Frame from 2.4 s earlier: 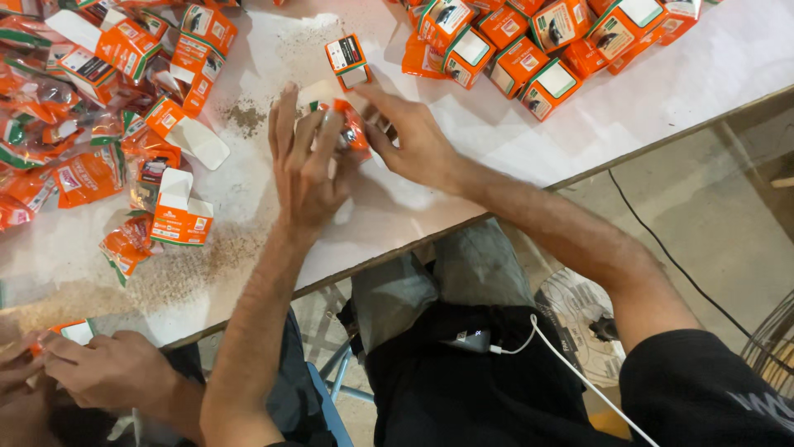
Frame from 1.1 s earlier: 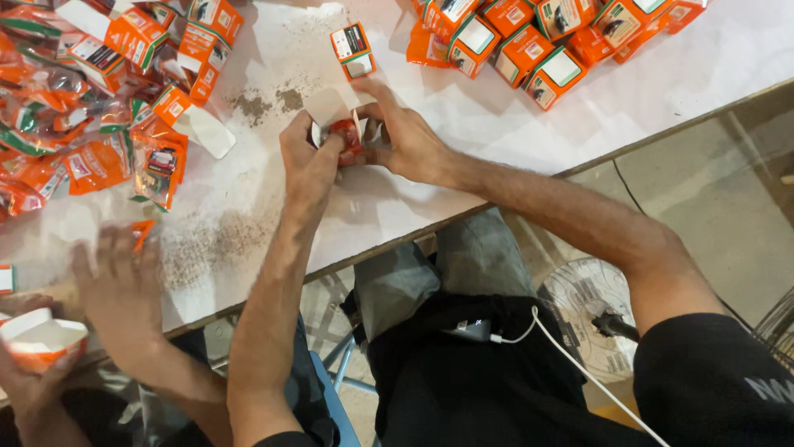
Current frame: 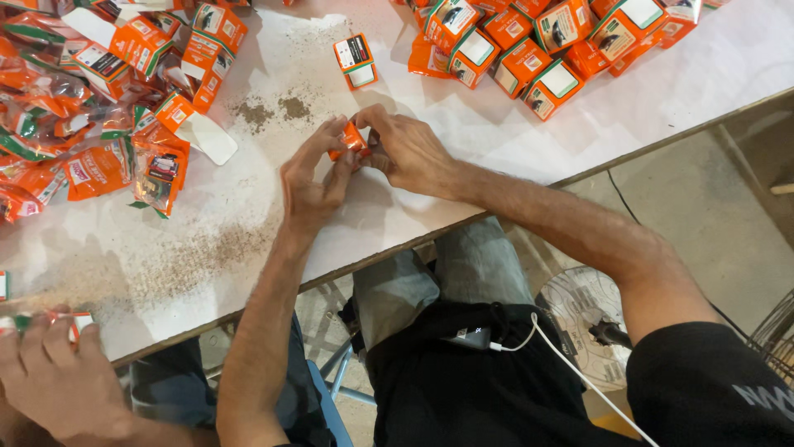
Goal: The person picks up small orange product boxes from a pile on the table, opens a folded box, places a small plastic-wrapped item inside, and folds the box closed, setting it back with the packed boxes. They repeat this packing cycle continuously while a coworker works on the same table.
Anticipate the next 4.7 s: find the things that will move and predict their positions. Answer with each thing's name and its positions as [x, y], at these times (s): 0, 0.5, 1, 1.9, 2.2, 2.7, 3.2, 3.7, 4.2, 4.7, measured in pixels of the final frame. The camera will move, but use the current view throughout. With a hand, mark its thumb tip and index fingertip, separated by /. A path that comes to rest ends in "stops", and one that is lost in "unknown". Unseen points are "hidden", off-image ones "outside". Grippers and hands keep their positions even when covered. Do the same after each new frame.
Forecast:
orange product box: [349, 139] [373, 80] [372, 42] stops
orange product box: [179, 117] [179, 117] [351, 169] [372, 118] [376, 123] [360, 100] [357, 103] [377, 102] [376, 110] [383, 113]
orange plastic-wrapped item: [159, 171] [159, 171] [159, 171] [378, 117] [381, 122] [369, 103] hidden hidden hidden hidden
left hand: [348, 154]/[345, 143] [276, 149]/[255, 114] [329, 163]/[327, 142] [372, 135]/[370, 104] [371, 116]/[369, 104] [362, 100]/[357, 100] [341, 108]/[357, 105] [380, 121]/[372, 89] [372, 122]/[370, 109] [375, 137]/[384, 107]
right hand: [362, 163]/[360, 124] [370, 113]/[369, 63] [351, 171]/[334, 140] [377, 148]/[375, 104] [370, 145]/[369, 104] [372, 136]/[381, 78] [381, 137]/[365, 95] [389, 128]/[387, 88] [380, 132]/[386, 89] [385, 134]/[373, 68]

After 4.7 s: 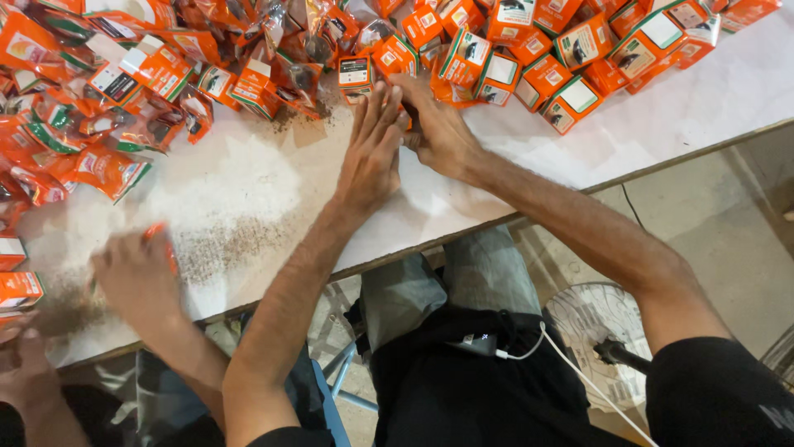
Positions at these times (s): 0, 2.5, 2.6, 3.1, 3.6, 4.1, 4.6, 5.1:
orange product box: hidden [235, 90] [244, 80] [268, 90] [405, 94] [408, 94] [397, 98] [396, 103]
orange box with black label: [355, 77] [462, 23] [499, 1] stops
orange plastic-wrapped item: hidden hidden [302, 101] [302, 101] [308, 99] [397, 81] [395, 102] hidden
left hand: [393, 142]/[404, 114] [317, 74]/[310, 51] [271, 98]/[250, 70] [306, 123]/[270, 93] [322, 111]/[315, 78] [399, 108]/[401, 77] [390, 90]/[374, 87] [387, 86]/[379, 88]
right hand: [403, 140]/[397, 76] [463, 18]/outside [434, 66]/[417, 46] [373, 145]/[367, 107] [402, 127]/[404, 86] [403, 128]/[398, 84] [400, 129]/[406, 70] [404, 127]/[397, 89]

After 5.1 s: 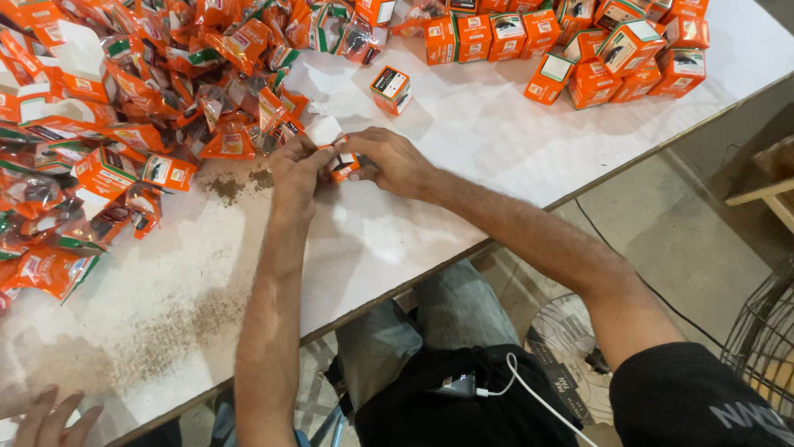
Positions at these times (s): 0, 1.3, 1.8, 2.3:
orange product box: [340, 161] [341, 158] [409, 91] [409, 91]
open orange product box: hidden [48, 106] [62, 124] [97, 176]
left hand: [332, 145]/[325, 148] [334, 180]/[341, 159] [89, 122]/[62, 115] [199, 167]/[148, 159]
right hand: [353, 181]/[339, 149] [349, 183]/[337, 126] [358, 160]/[337, 116] [350, 178]/[327, 139]

